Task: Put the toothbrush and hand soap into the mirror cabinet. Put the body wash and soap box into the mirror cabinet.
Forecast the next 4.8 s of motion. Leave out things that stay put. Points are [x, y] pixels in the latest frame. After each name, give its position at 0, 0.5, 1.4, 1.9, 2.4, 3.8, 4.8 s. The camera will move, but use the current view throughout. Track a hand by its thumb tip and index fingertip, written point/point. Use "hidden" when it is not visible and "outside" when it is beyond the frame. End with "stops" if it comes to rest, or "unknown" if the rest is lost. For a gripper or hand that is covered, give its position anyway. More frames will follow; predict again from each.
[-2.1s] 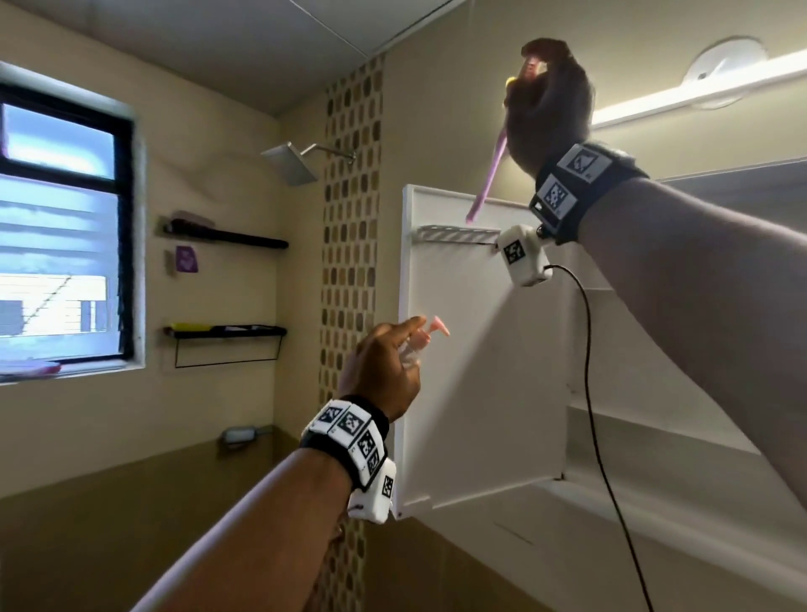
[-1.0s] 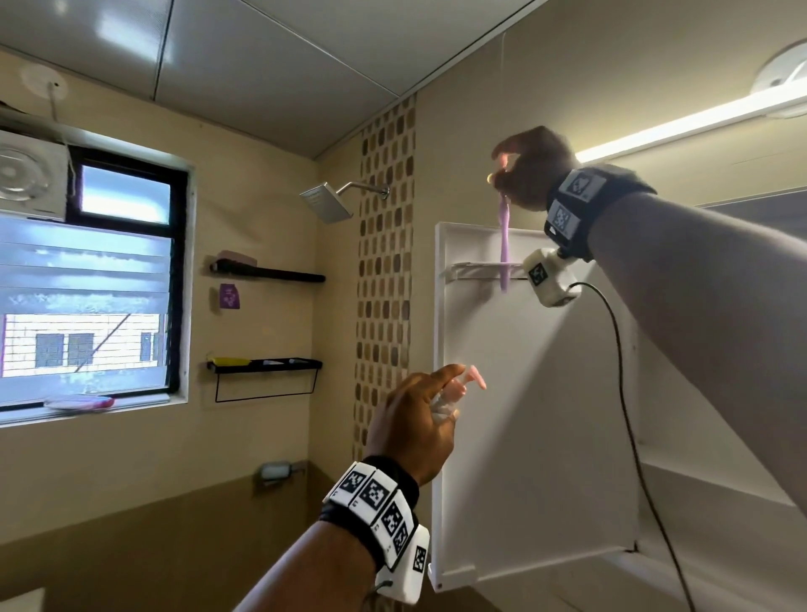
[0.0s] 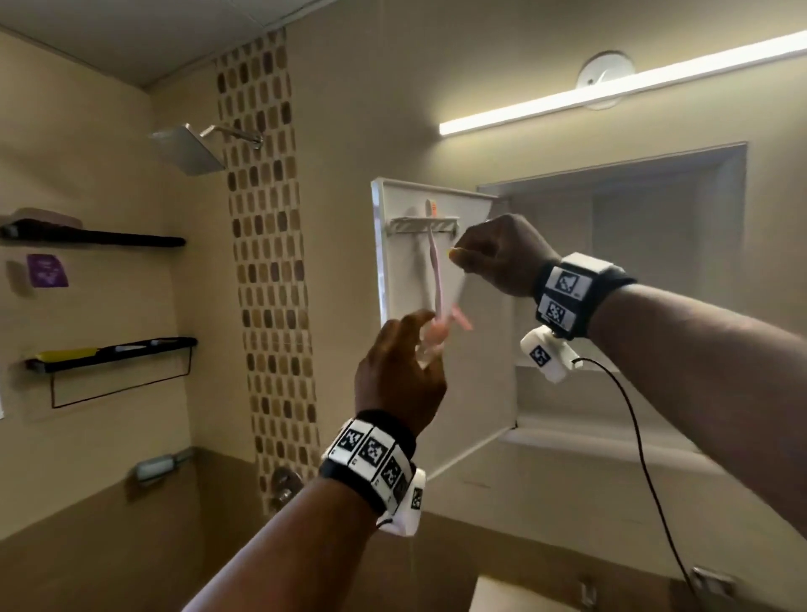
clear hand soap bottle with pink pump: [429, 347] [557, 345] [640, 342] [633, 338] [633, 338] hidden hidden
left hand: [436, 350]/[433, 311] [577, 365]/[531, 309] [653, 378]/[623, 349] [648, 420]/[611, 356] [584, 513]/[569, 473] outside/[0, 486] outside
right hand: [450, 247]/[461, 261] [547, 355]/[548, 352] [625, 345]/[631, 330] [629, 369]/[663, 342] [580, 487]/[585, 492] [21, 496]/[28, 490] outside

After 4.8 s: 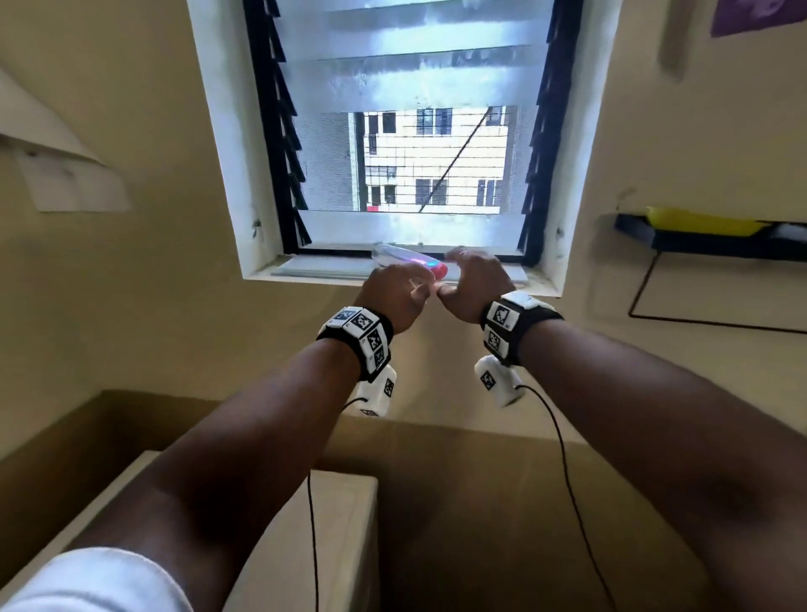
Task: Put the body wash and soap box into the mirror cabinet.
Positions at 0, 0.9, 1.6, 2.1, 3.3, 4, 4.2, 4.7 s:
purple body wash bottle: [410, 261] [509, 244] [598, 224] [575, 283] [575, 373] hidden hidden hidden
yellow soap box: [704, 223] [704, 223] [704, 223] [704, 223] [777, 206] outside hidden hidden
left hand: [430, 291]/[434, 289] [519, 269]/[500, 242] [634, 240]/[590, 220] [608, 300]/[566, 276] [619, 389]/[565, 352] unknown
right hand: [441, 284]/[448, 264] [533, 230]/[528, 222] [796, 196]/outside outside outside unknown

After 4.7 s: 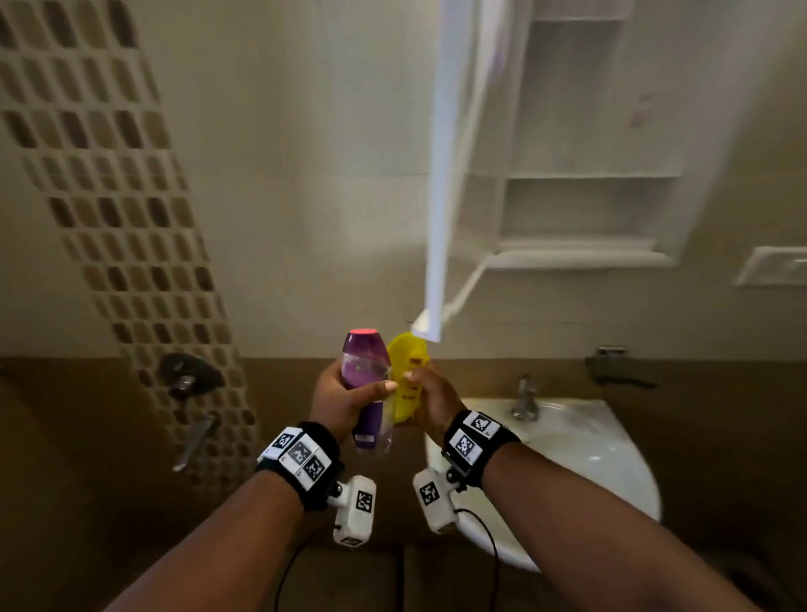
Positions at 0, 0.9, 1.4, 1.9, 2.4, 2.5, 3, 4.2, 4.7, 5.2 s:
purple body wash bottle: [367, 386] [570, 270] [588, 251] [591, 236] [574, 220] [576, 191] [562, 103] [555, 109] stops
yellow soap box: [406, 374] [621, 218] [637, 210] [640, 210] [665, 196] stops
left hand: [392, 389]/[376, 371] [589, 275]/[562, 262] [603, 252]/[572, 241] [607, 231]/[575, 219] [585, 211]/[566, 201] [587, 181]/[564, 171] [572, 145]/[541, 105] [535, 187]/[517, 134] [541, 186]/[528, 131] [550, 178]/[517, 131]
right hand: [403, 374]/[394, 361] [599, 229]/[633, 233] [607, 208]/[622, 224] [635, 216]/[648, 217] [609, 198]/[613, 208] [592, 193]/[588, 189] [562, 135]/[568, 110] [537, 166]/[568, 130] [545, 165]/[555, 137] [548, 169]/[553, 148]

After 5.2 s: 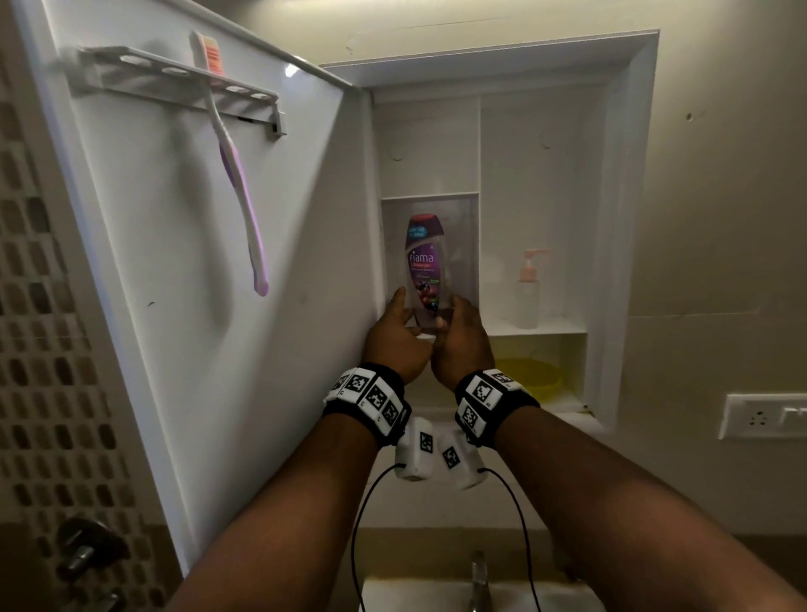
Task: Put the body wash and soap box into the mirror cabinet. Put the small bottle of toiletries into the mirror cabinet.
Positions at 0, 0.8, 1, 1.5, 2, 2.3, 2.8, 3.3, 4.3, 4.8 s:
left hand: [437, 340]/[402, 290] [437, 332]/[442, 315] [436, 340]/[431, 320] [426, 440]/[419, 414] outside outside outside outside outside outside
right hand: [439, 327]/[446, 303] [434, 329]/[453, 296] [445, 336]/[467, 295] [415, 446]/[422, 407] outside outside outside outside outside outside

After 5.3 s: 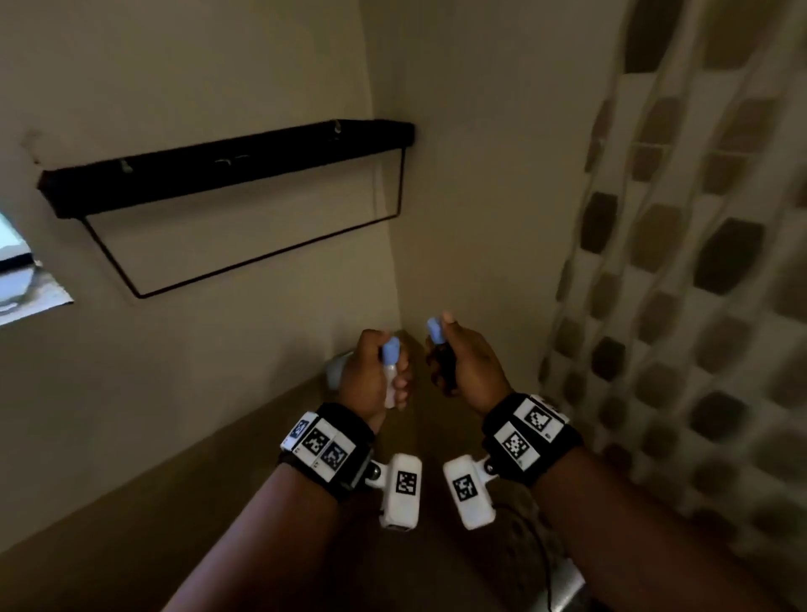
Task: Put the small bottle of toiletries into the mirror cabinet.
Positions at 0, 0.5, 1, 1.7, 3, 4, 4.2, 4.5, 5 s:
small white bottle with blue cap: [390, 372] [418, 475] outside hidden hidden hidden hidden hidden hidden
small amber bottle with blue cap: [443, 353] [463, 483] outside hidden hidden hidden hidden hidden hidden
left hand: [387, 331]/[400, 364] [465, 417]/[453, 453] outside unknown
right hand: [446, 311]/[435, 355] [500, 424]/[467, 446] outside unknown

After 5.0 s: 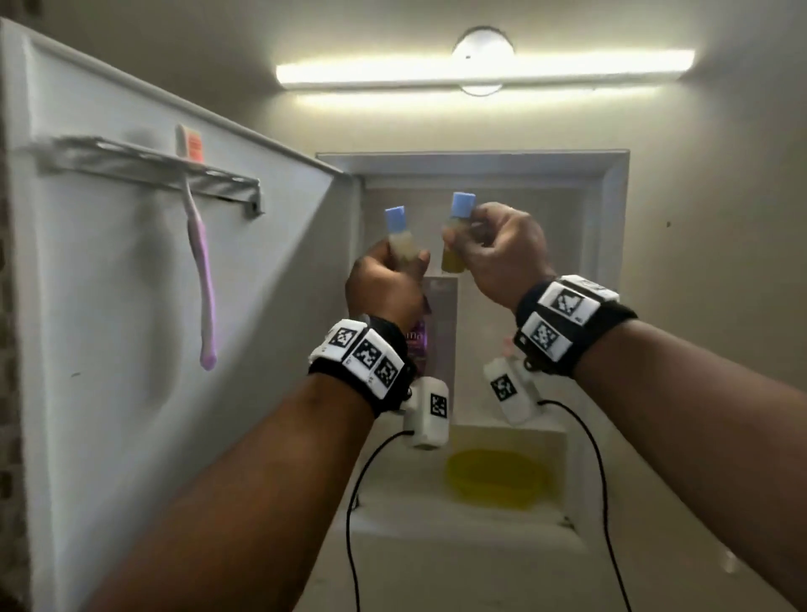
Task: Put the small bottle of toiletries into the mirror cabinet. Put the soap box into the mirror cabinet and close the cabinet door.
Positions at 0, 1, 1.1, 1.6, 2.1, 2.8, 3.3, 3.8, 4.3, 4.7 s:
small amber bottle with blue cap: [456, 233] [431, 237] [430, 240] [430, 241] [429, 242] hidden hidden hidden hidden hidden
left hand: [425, 251]/[420, 252] [413, 255]/[389, 273] [407, 258]/[389, 272] [404, 267]/[389, 277] [408, 272]/[385, 277] [387, 594]/[372, 565] outside unknown
right hand: [445, 229]/[454, 225] [425, 263]/[453, 205] [423, 272]/[456, 212] [429, 273]/[438, 273] [426, 273]/[446, 260] [396, 580]/[393, 590] outside unknown

